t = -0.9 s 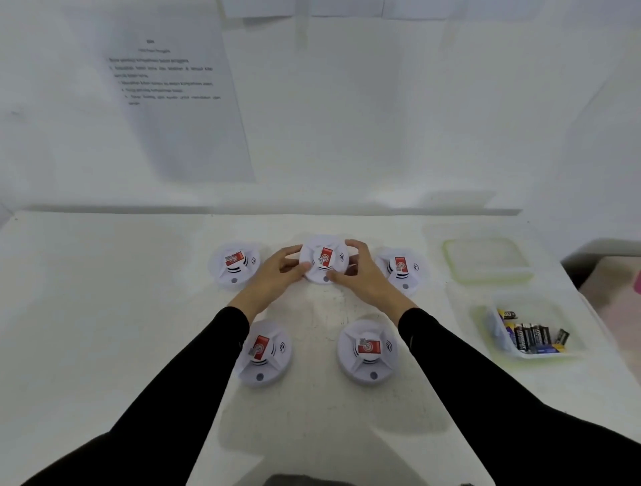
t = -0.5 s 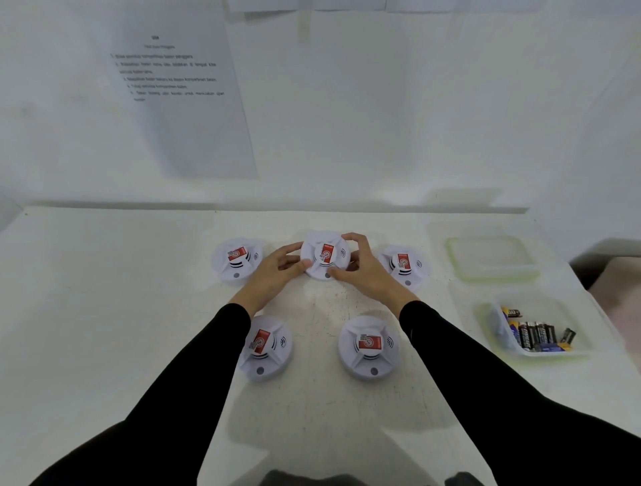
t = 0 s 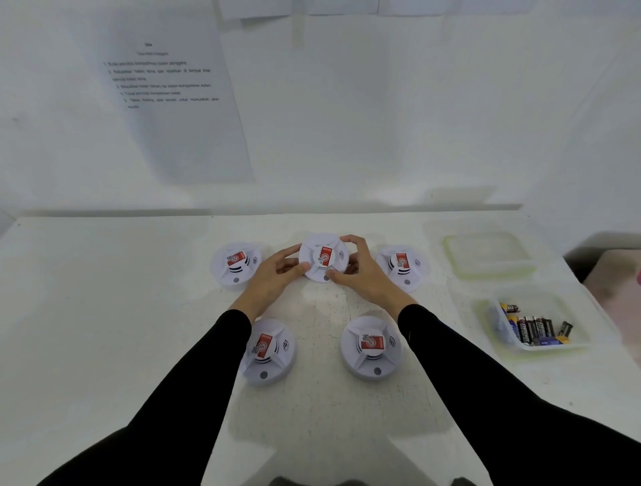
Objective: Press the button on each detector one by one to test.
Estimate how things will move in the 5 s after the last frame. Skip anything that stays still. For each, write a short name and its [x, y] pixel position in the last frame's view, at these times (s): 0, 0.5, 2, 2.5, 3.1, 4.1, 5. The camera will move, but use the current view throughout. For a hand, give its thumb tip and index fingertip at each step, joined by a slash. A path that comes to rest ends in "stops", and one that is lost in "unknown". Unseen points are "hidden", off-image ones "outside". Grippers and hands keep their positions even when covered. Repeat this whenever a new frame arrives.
left hand: [311, 266]/[307, 247] [311, 265]/[307, 247] [308, 267]/[305, 247] [308, 266]/[305, 247] [308, 267]/[304, 247] [308, 268]/[302, 257] [384, 276]/[380, 265]
right hand: [327, 274]/[340, 241] [327, 273]/[339, 241] [335, 277]/[340, 244] [335, 277]/[340, 244] [335, 277]/[340, 245] [337, 274]/[340, 247] [424, 276]/[432, 262]

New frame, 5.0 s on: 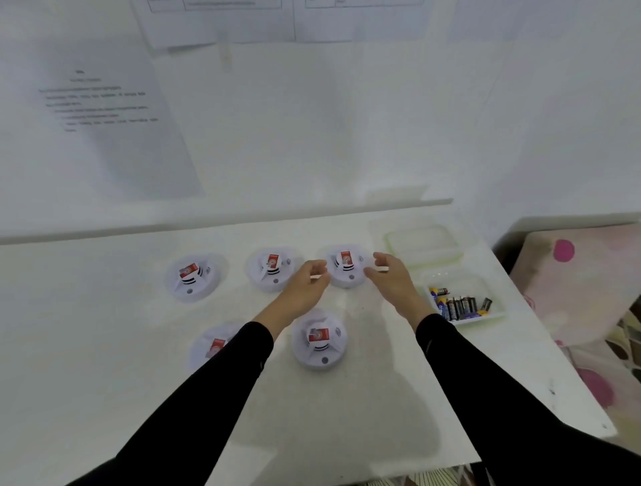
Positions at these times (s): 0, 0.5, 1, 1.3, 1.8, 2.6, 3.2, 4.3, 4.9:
left hand: [327, 273]/[325, 263] [338, 262]/[330, 248] [337, 264]/[328, 249] stops
right hand: [365, 269]/[374, 257] [357, 276]/[368, 250] [354, 272]/[365, 246] [354, 271]/[365, 244] [354, 271]/[366, 244] [365, 256]/[364, 245] stops

